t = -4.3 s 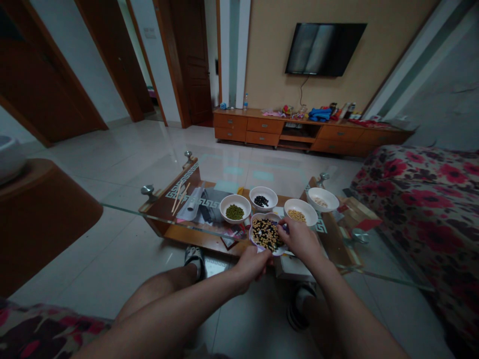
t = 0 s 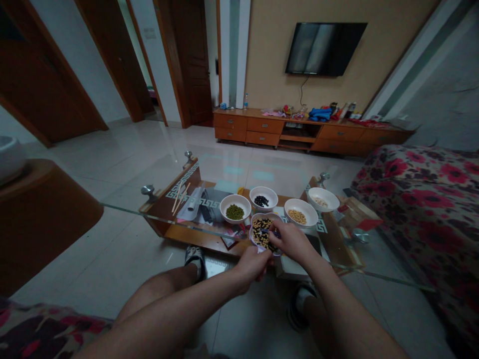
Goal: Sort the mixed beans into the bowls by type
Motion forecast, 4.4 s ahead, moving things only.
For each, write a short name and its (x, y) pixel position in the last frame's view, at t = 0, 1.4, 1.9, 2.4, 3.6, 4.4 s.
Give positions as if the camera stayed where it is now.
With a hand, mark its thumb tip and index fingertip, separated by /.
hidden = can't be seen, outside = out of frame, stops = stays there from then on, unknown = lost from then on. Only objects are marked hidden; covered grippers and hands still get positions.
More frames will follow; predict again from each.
small purple spoon: (270, 231) (268, 232) (268, 232) (290, 216) (282, 228) (277, 234)
right hand: (270, 233)/(271, 233) (269, 234)/(270, 236) (269, 234)/(270, 236) (289, 218)/(290, 219) (282, 228)/(283, 230) (275, 235)/(277, 236)

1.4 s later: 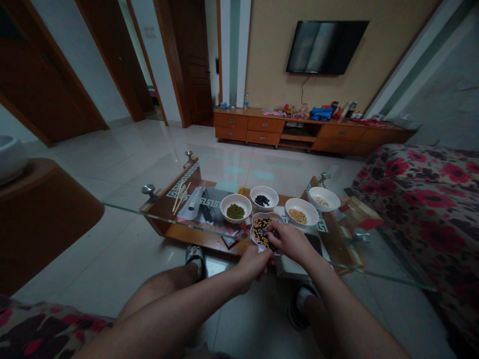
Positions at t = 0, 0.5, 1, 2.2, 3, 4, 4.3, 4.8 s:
small purple spoon: (269, 231) (268, 231) (290, 216) (283, 228) (278, 233) (277, 233) (277, 232) (284, 223)
right hand: (270, 233)/(271, 235) (270, 233)/(271, 235) (290, 218)/(291, 218) (283, 228)/(284, 230) (276, 234)/(277, 235) (275, 235)/(277, 236) (276, 234)/(277, 235) (283, 226)/(284, 227)

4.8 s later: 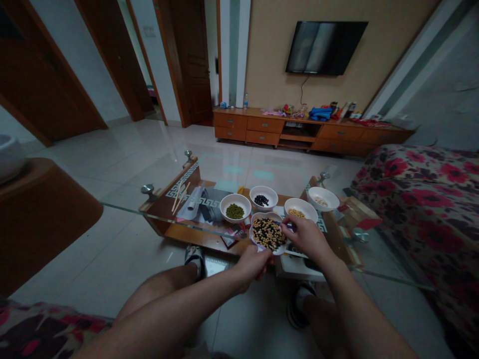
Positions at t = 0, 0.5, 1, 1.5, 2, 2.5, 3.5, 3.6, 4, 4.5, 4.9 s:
small purple spoon: (283, 223) (310, 211) (320, 213) (312, 215) (292, 218) (284, 227) (269, 234) (269, 234) (269, 233) (269, 231) (279, 223)
right hand: (282, 226)/(283, 227) (311, 211)/(314, 213) (320, 216)/(325, 218) (312, 215)/(316, 218) (292, 220)/(294, 220) (283, 227)/(285, 229) (270, 235)/(270, 235) (270, 235)/(270, 236) (269, 235)/(270, 236) (270, 234)/(270, 235) (279, 224)/(279, 226)

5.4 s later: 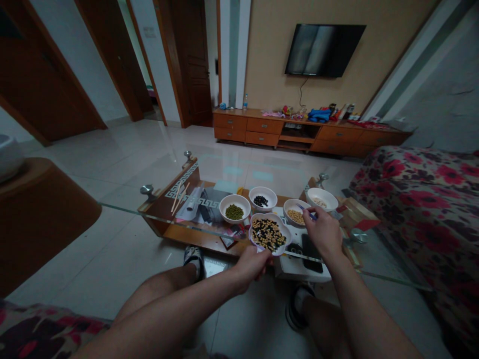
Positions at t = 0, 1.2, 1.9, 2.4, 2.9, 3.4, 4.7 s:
small purple spoon: (306, 210) (280, 229) (274, 235) (275, 234) (274, 233) (277, 214) (280, 230)
right hand: (306, 211)/(307, 212) (279, 229)/(279, 231) (274, 236)/(275, 238) (274, 237)/(274, 237) (275, 234)/(275, 237) (277, 216)/(277, 217) (280, 231)/(280, 232)

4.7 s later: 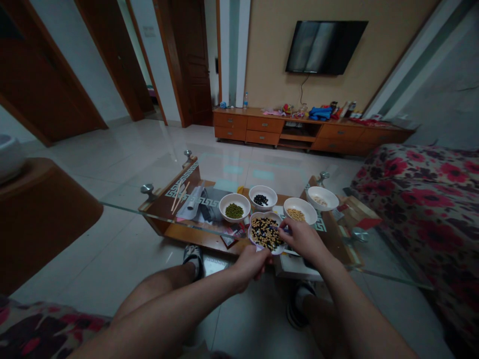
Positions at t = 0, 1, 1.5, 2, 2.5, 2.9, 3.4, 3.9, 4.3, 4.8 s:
small purple spoon: (280, 228) (276, 228) (276, 227) (275, 207) (280, 205) (278, 225) (270, 234) (271, 233) (269, 234) (277, 226)
right hand: (280, 229)/(281, 231) (277, 230)/(276, 230) (277, 228)/(276, 230) (277, 211)/(278, 211) (280, 207)/(281, 207) (278, 225)/(279, 226) (270, 236)/(272, 236) (272, 235)/(272, 236) (271, 236)/(272, 237) (277, 227)/(277, 228)

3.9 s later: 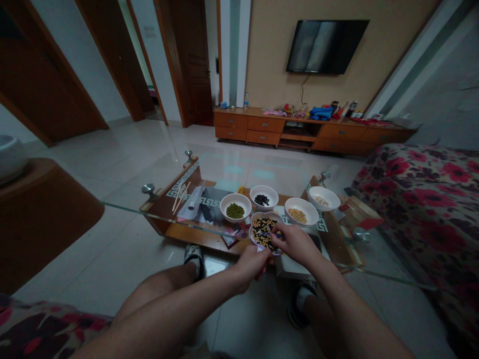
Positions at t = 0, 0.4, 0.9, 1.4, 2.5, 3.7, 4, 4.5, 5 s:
small purple spoon: (272, 233) (271, 235) (279, 226) (311, 211) (269, 233) (266, 231) (269, 228) (306, 213) (296, 216)
right hand: (273, 235)/(273, 236) (272, 236)/(273, 237) (279, 227)/(278, 228) (312, 212)/(315, 214) (270, 234)/(270, 235) (266, 234)/(267, 235) (269, 231)/(268, 232) (305, 214)/(307, 215) (296, 217)/(298, 219)

